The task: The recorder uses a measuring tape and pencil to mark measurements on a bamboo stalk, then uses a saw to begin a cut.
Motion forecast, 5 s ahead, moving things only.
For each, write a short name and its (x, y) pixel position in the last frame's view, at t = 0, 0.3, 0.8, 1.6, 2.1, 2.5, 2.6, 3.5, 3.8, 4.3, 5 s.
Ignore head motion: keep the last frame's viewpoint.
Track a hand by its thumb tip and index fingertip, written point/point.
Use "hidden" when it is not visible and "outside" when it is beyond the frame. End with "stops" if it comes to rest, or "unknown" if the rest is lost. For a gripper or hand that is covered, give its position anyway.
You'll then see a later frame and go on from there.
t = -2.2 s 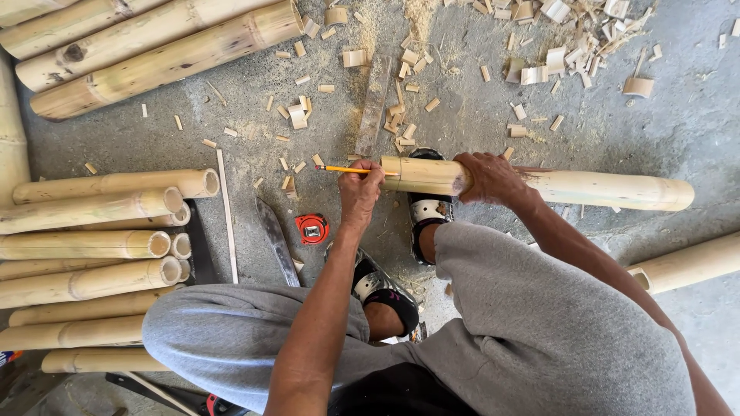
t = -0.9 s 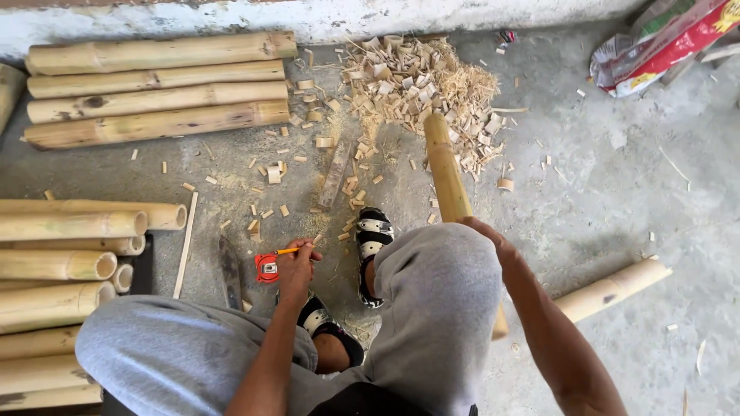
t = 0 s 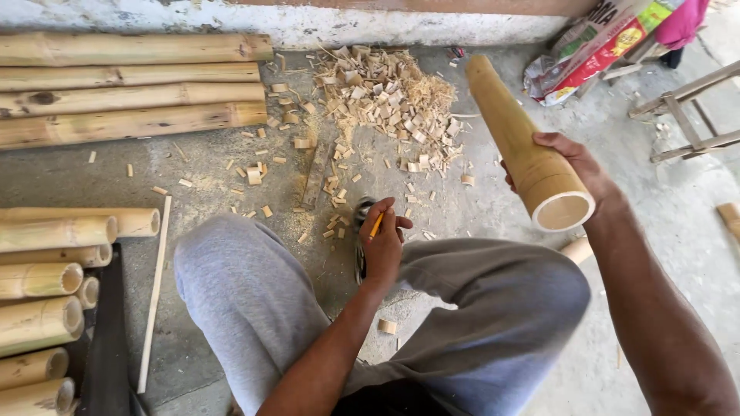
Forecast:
bamboo stalk with dark streak: (523, 141) (456, 181) (410, 191) (418, 189) (417, 184) stops
yellow pencil: (377, 224) (383, 236) (383, 258) (376, 228) (384, 237) (388, 231) (392, 227) (382, 236) (375, 230) stops
left hand: (391, 211)/(397, 203) (393, 215)/(393, 204) (406, 241)/(394, 232) (399, 218)/(400, 206) (422, 229)/(418, 225) (428, 233)/(425, 235) (429, 235)/(425, 237) (424, 243)/(421, 246) (416, 237)/(415, 240) stops
right hand: (537, 137)/(507, 152) (472, 181)/(460, 193) (410, 213)/(405, 213) (431, 216)/(405, 226) (433, 218)/(406, 225) stops

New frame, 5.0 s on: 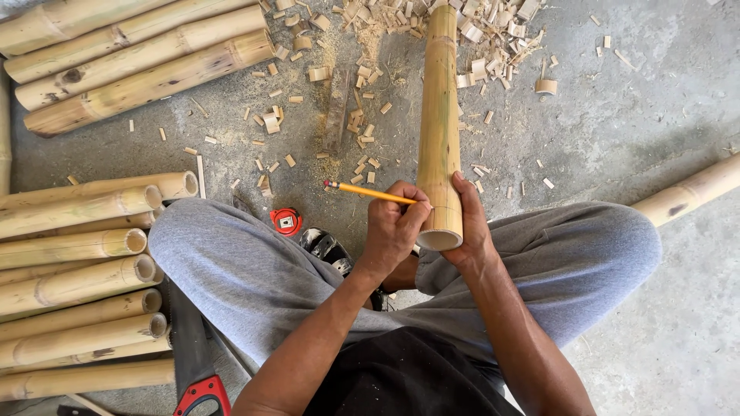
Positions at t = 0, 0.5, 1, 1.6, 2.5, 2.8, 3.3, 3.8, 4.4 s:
bamboo stalk with dark streak: (439, 127) (439, 128) (442, 127) (441, 125) (436, 115) (435, 112) (437, 107) (445, 90) (447, 85)
yellow pencil: (377, 194) (382, 193) (405, 190) (400, 194) (396, 253) (399, 249) (400, 245) (399, 240) (410, 239)
left hand: (425, 205)/(424, 211) (429, 207)/(428, 212) (443, 206)/(439, 208) (442, 212)/(437, 217) (443, 206)/(436, 199) (444, 203)/(436, 196) (443, 198)/(437, 195) (440, 190)/(434, 184) (448, 189)/(442, 188)
right hand: (461, 177)/(426, 182) (451, 178)/(424, 186) (448, 177)/(421, 185) (446, 178)/(421, 185) (462, 146)/(426, 154) (462, 144)/(426, 152) (464, 139)/(429, 148) (490, 101)/(443, 103) (500, 87)/(444, 89)

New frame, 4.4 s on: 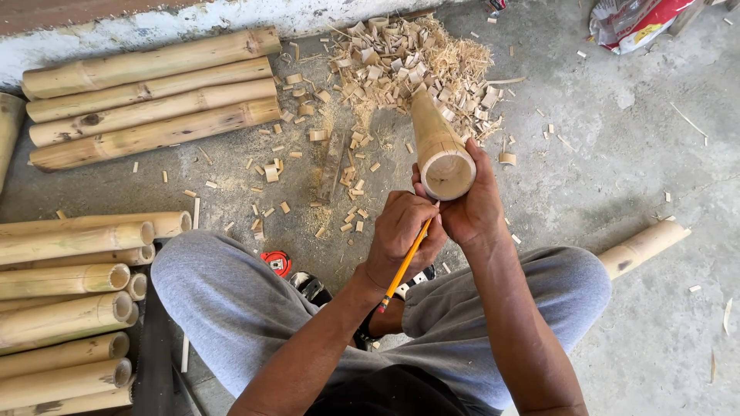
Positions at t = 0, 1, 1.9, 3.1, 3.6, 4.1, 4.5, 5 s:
bamboo stalk with dark streak: (436, 139) (437, 137) (435, 142) (412, 169) stops
yellow pencil: (409, 255) (412, 253) (394, 257) (364, 236) (363, 229) (368, 220) (371, 216) (370, 226)
left hand: (440, 215)/(436, 210) (441, 214)/(437, 210) (426, 210)/(423, 204) (402, 221)/(401, 215) (404, 221)/(403, 222) (409, 223)/(406, 225) (410, 224)/(407, 226) (410, 232)/(408, 236)
right hand: (477, 141)/(434, 143) (476, 142)/(436, 143) (473, 150)/(433, 151) (432, 193)/(405, 201) (432, 198)/(404, 205) (431, 202)/(406, 209) stops

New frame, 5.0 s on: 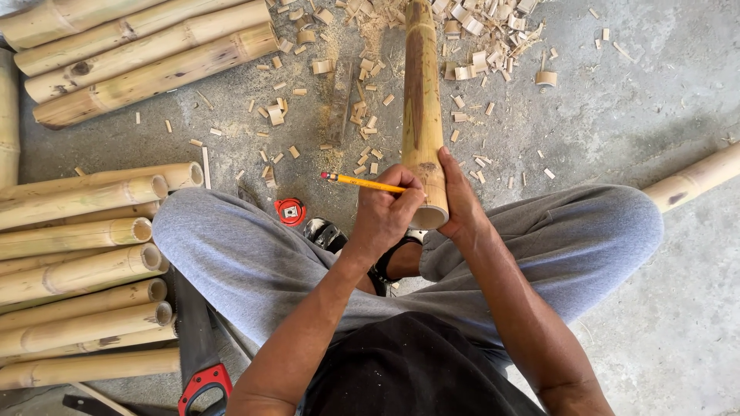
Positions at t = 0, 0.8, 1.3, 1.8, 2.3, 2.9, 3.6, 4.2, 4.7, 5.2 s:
yellow pencil: (371, 185) (361, 199) (367, 177) (369, 174) (366, 179) (385, 174) (378, 183) (346, 190) (360, 181) (363, 178)
left hand: (418, 190)/(415, 195) (412, 206)/(410, 209) (415, 186)/(410, 189) (415, 185)/(414, 189) (417, 191)/(414, 194) (427, 192)/(425, 190) (421, 198)/(418, 200) (395, 186)/(394, 179) (407, 182)/(409, 183) (413, 181)/(412, 183)

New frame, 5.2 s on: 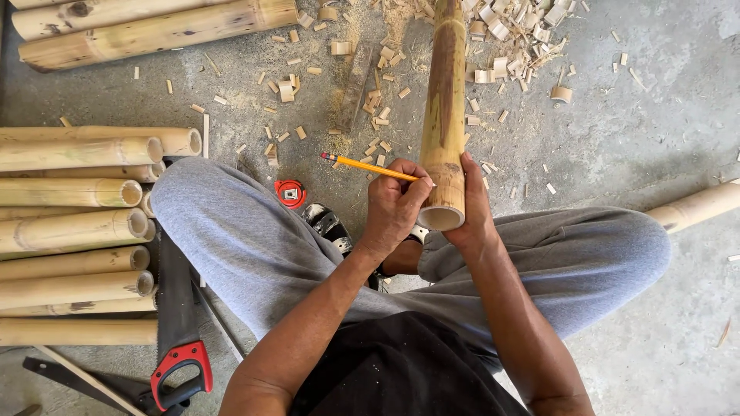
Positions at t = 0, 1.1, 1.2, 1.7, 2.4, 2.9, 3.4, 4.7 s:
bamboo stalk with dark streak: (444, 110) (445, 108) (446, 114) (420, 107) (441, 116) (437, 125) (451, 119) (451, 120)
yellow pencil: (377, 170) (380, 167) (379, 184) (376, 98) (410, 144) (352, 170) (378, 182) (390, 170)
left hand: (428, 179)/(427, 182) (429, 186)/(426, 193) (426, 202)/(423, 209) (414, 92)/(389, 86) (439, 138)/(430, 81) (381, 145)/(384, 120) (433, 191)/(433, 190) (438, 192)/(434, 201)
right hand: (468, 156)/(434, 158) (468, 156)/(435, 160) (468, 157)/(434, 160) (409, 186)/(422, 158) (472, 120)/(427, 124) (431, 162)/(421, 169) (462, 154)/(439, 160) (461, 158)/(442, 164)

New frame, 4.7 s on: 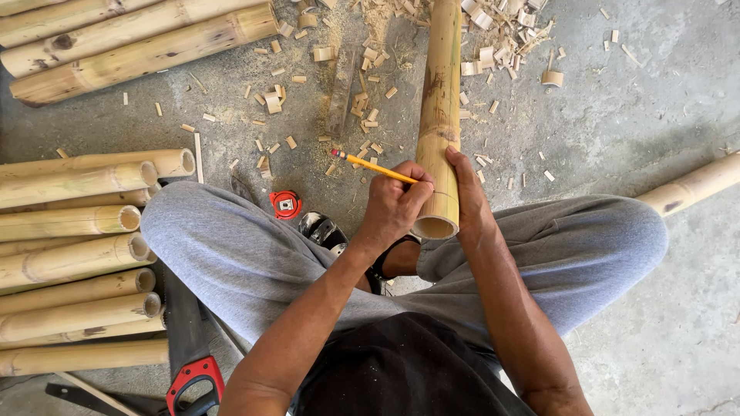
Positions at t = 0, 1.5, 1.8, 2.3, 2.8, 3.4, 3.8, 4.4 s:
bamboo stalk with dark streak: (439, 113) (436, 114) (436, 114) (429, 117) (425, 120) (427, 118) (437, 111) (437, 111)
yellow pencil: (380, 169) (386, 187) (387, 180) (390, 252) (370, 249) (386, 239) (374, 244) (386, 217)
left hand: (430, 188)/(427, 198) (432, 206)/(427, 213) (429, 200)/(425, 205) (412, 232)/(409, 204) (401, 228)/(390, 211) (409, 219)/(402, 201) (405, 210)/(401, 188) (426, 190)/(425, 177)
right hand: (452, 151)/(435, 159) (439, 156)/(423, 167) (439, 156)/(422, 165) (431, 161)/(436, 158) (415, 162)/(411, 170) (432, 154)/(417, 161) (457, 136)/(428, 141) (456, 137)/(431, 143)

